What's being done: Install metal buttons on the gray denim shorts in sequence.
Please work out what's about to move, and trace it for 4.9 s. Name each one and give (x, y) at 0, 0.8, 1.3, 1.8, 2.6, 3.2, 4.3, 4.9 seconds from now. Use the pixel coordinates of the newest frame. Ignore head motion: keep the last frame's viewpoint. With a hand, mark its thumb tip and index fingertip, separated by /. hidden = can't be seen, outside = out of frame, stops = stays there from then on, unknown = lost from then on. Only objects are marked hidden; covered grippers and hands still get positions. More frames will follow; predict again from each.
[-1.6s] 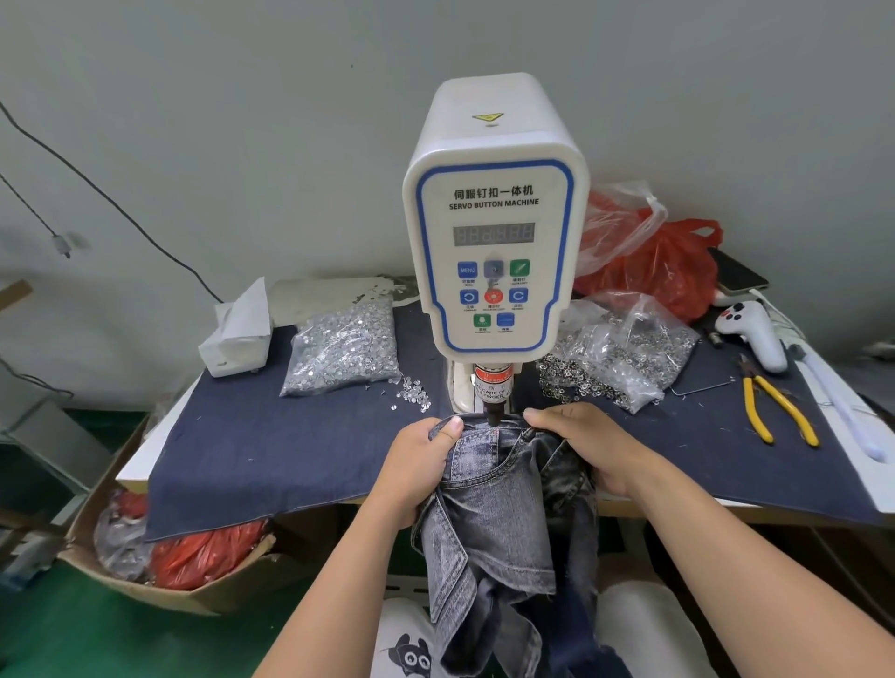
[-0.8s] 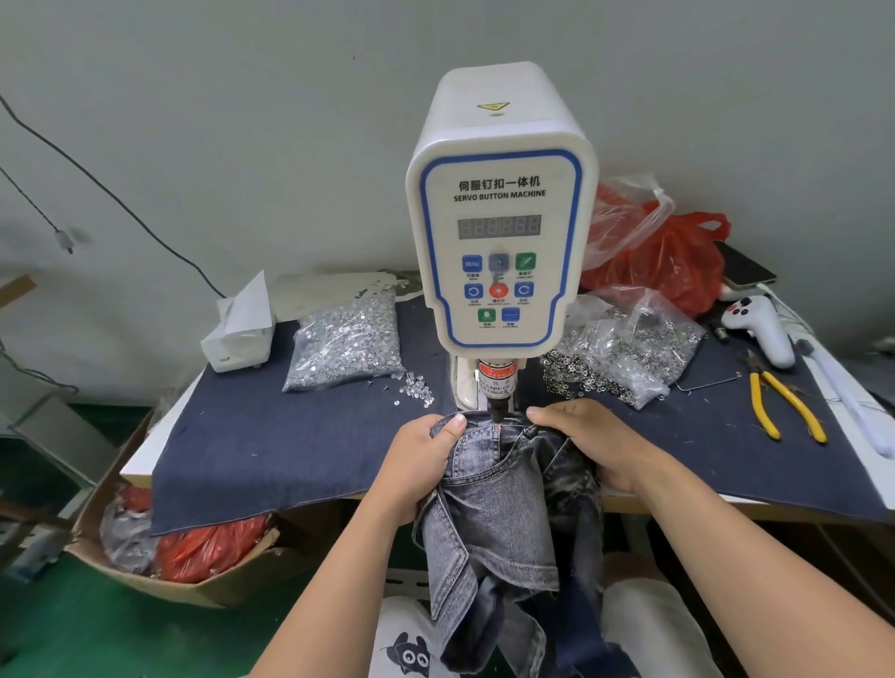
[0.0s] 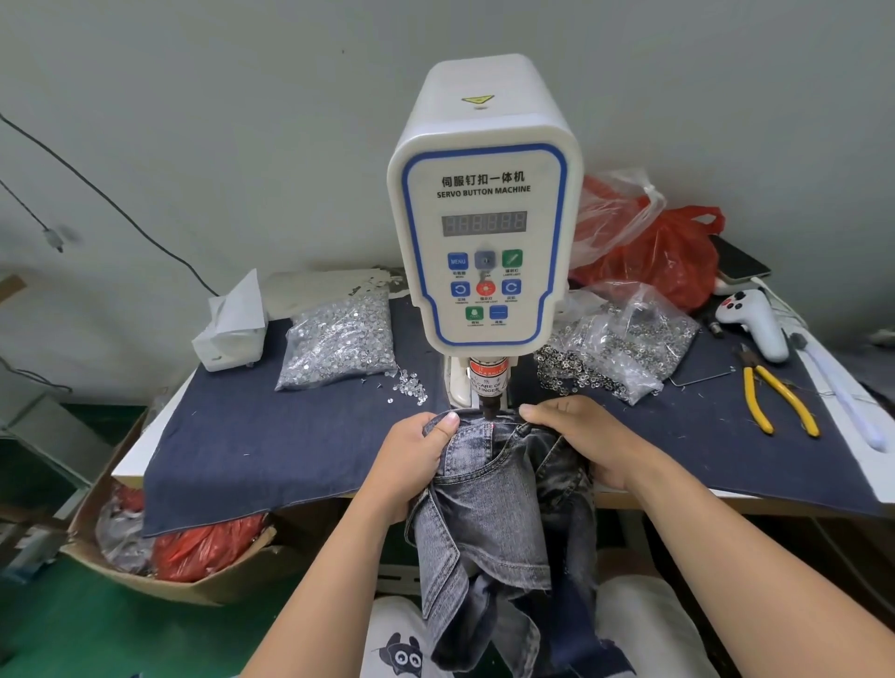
gray denim shorts: (501, 534) (505, 530) (481, 542) (442, 548) (440, 551) stops
small metal button cap: hidden hidden hidden hidden (527, 406) (507, 413) (498, 413) (496, 413)
left hand: (452, 413)/(427, 442) (453, 425)/(460, 435) (466, 434)/(490, 453) (436, 425)/(410, 451) (432, 433)/(407, 450) (432, 432)/(408, 452) (433, 433)/(410, 455) (433, 432)/(410, 459)
right hand: (516, 410)/(536, 436) (527, 417)/(563, 425) (604, 375)/(597, 381) (596, 372)/(593, 385) (532, 403)/(526, 416) (501, 419)/(510, 421) (491, 416)/(487, 424) (498, 417)/(486, 429)

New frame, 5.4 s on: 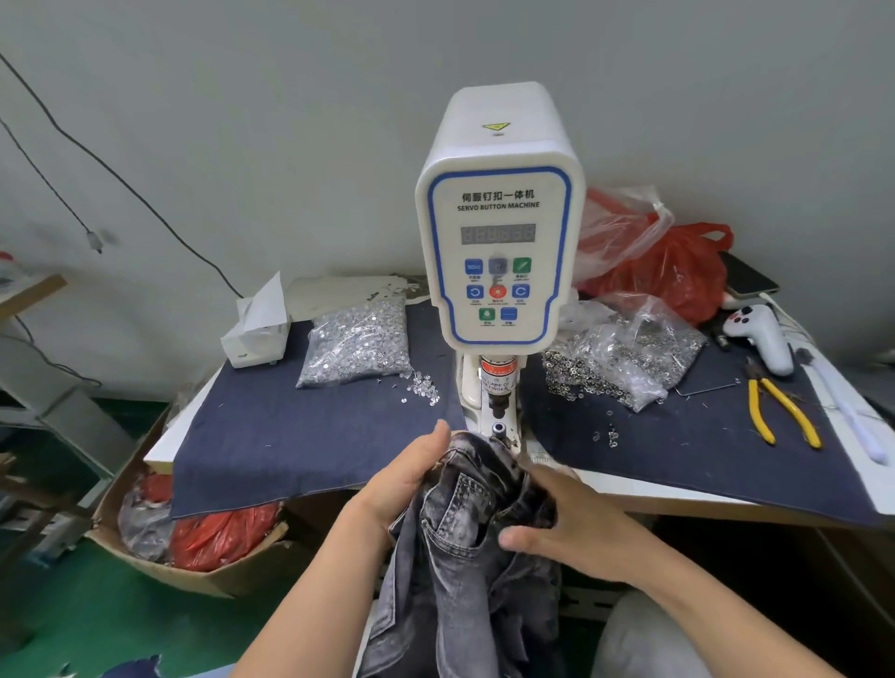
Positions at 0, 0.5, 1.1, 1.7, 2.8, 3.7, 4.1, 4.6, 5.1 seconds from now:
gray denim shorts: (468, 559) (513, 564) (521, 521) (521, 518) (517, 518) stops
left hand: (478, 426)/(498, 456) (478, 466)/(476, 479) (480, 403)/(469, 435) (482, 404)/(464, 438) (477, 405)/(457, 442) (477, 406)/(465, 440) (478, 406)/(461, 444) (478, 406)/(459, 445) (478, 408)/(470, 446)
right hand: (496, 536)/(489, 465) (528, 482)/(540, 497) (539, 411)/(530, 431) (543, 423)/(551, 432) (541, 425)/(555, 433) (543, 426)/(565, 435) (540, 427)/(563, 433) (538, 427)/(549, 438) (534, 430)/(540, 443)

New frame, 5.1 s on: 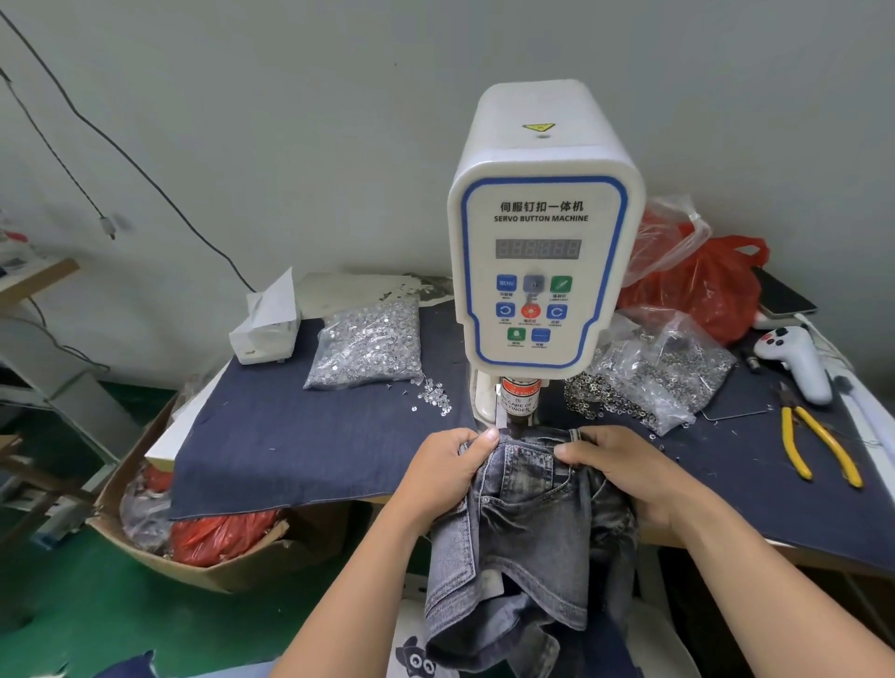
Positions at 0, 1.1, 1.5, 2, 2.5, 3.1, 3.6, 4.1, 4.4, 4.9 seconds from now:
gray denim shorts: (527, 551) (624, 557) (627, 565) (628, 569) (552, 579) (534, 544) (534, 544) (533, 546) (531, 551) (520, 579)
small silver button tack: hidden (503, 424) (515, 444) (516, 448) hidden hidden hidden hidden hidden hidden
left hand: (493, 425)/(483, 464) (496, 429)/(505, 429) (508, 442)/(510, 439) (503, 442)/(505, 463) (506, 490)/(499, 487) (491, 426)/(474, 453) (490, 427)/(474, 460) (490, 428)/(482, 460) (486, 442)/(494, 460) (490, 476)/(499, 475)
right hand: (552, 452)/(558, 466) (596, 472)/(591, 467) (597, 474)/(588, 471) (594, 477)/(582, 472) (551, 463)/(572, 482) (548, 429)/(544, 445) (549, 428)/(543, 443) (549, 429)/(542, 446) (548, 424)/(546, 451) (543, 515)/(541, 496)

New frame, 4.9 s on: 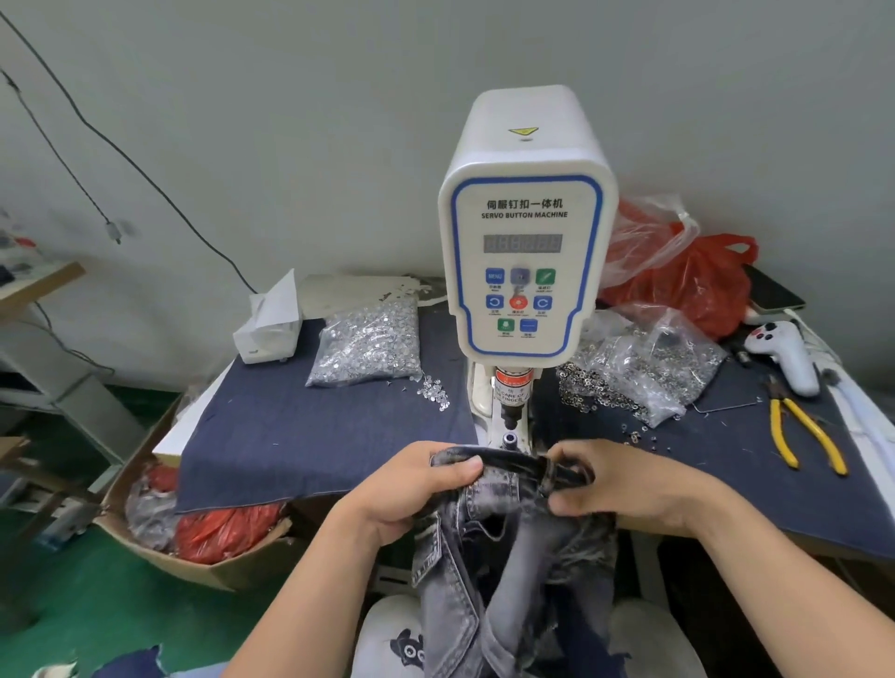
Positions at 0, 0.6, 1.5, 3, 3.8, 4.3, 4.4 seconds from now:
gray denim shorts: (515, 562) (497, 575) (522, 587) (428, 551) (442, 531) stops
left hand: (485, 465)/(495, 464) (462, 486)/(464, 482) (504, 505)/(491, 518) (429, 425)/(433, 439) (439, 403)/(442, 407) (434, 407)/(439, 410) (433, 408)/(439, 411)
right hand: (536, 501)/(534, 484) (547, 487)/(551, 498) (512, 493)/(521, 492) (600, 394)/(613, 401) (602, 391)/(607, 397) (605, 394)/(606, 397) (615, 393)/(612, 401)

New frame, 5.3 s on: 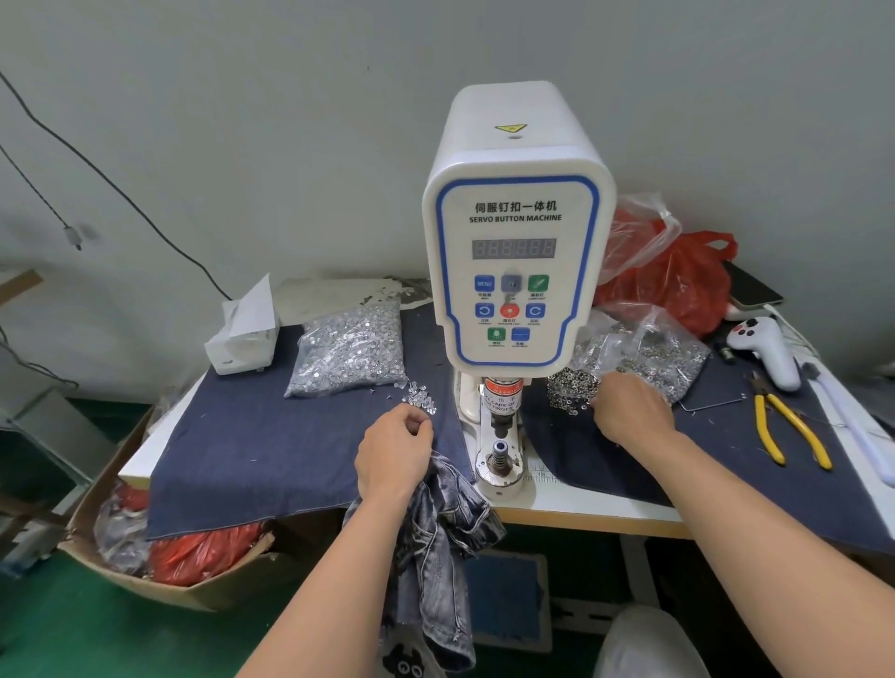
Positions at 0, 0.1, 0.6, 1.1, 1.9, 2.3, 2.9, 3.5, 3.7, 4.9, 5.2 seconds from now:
gray denim shorts: (438, 552) (439, 552) (439, 552) (438, 552) (437, 550) (437, 552) (435, 552) (436, 563) (447, 578) (482, 596) (512, 611)
small metal button cap: hidden hidden (592, 393) (584, 399) (526, 430) (511, 434) (505, 433) (504, 433) hidden hidden hidden
small silver button tack: hidden hidden hidden hidden hidden hidden hidden (460, 429) (484, 434) (503, 450) (503, 450)
left hand: (420, 418)/(425, 421) (420, 418)/(425, 421) (422, 416)/(426, 419) (421, 417)/(425, 420) (421, 418)/(426, 421) (423, 417)/(427, 420) (424, 418)/(427, 421) (456, 429)/(462, 433) (481, 434)/(484, 437) (467, 423)/(472, 444) (506, 479)/(484, 513)
right hand: (605, 403)/(609, 410) (612, 398)/(615, 413) (598, 391)/(594, 405) (588, 399)/(583, 404) (528, 430)/(523, 436) (507, 444)/(502, 446) (502, 441)/(499, 448) (510, 438)/(497, 448) (548, 422)/(529, 431) (505, 504)/(497, 481) (543, 512)/(530, 508)

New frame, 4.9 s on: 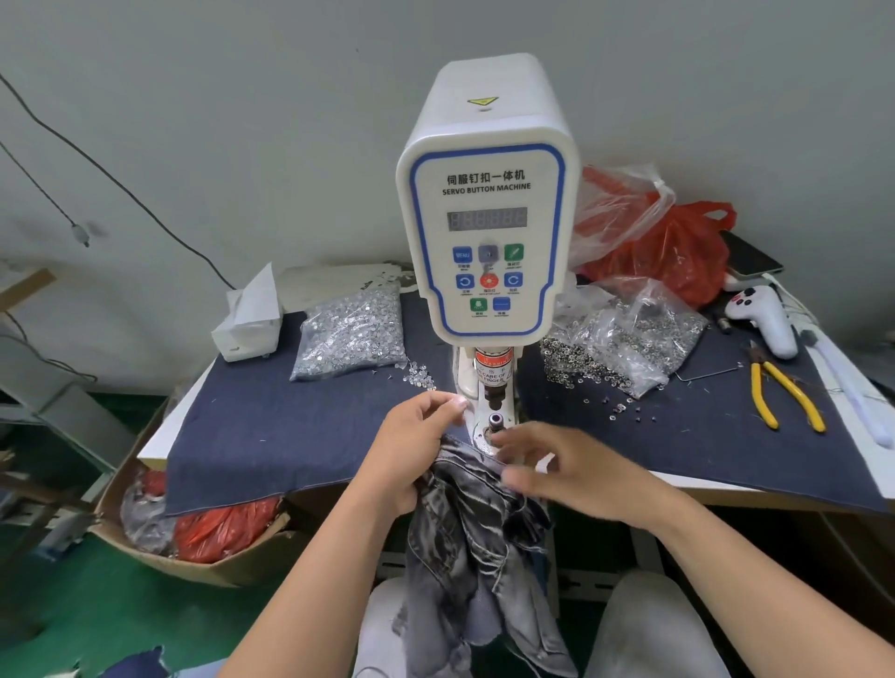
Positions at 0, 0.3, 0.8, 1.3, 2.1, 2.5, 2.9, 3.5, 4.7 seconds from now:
gray denim shorts: (478, 556) (504, 567) (537, 567) (555, 547) (544, 510) stops
left hand: (462, 396)/(467, 416) (497, 445)/(478, 480) (458, 484)/(469, 463) (487, 438)/(495, 448) (469, 395)/(482, 405) stops
right hand: (499, 471)/(492, 451) (534, 476)/(522, 474) (572, 504)/(564, 501) (555, 458)/(548, 461) (545, 422)/(546, 435) stops

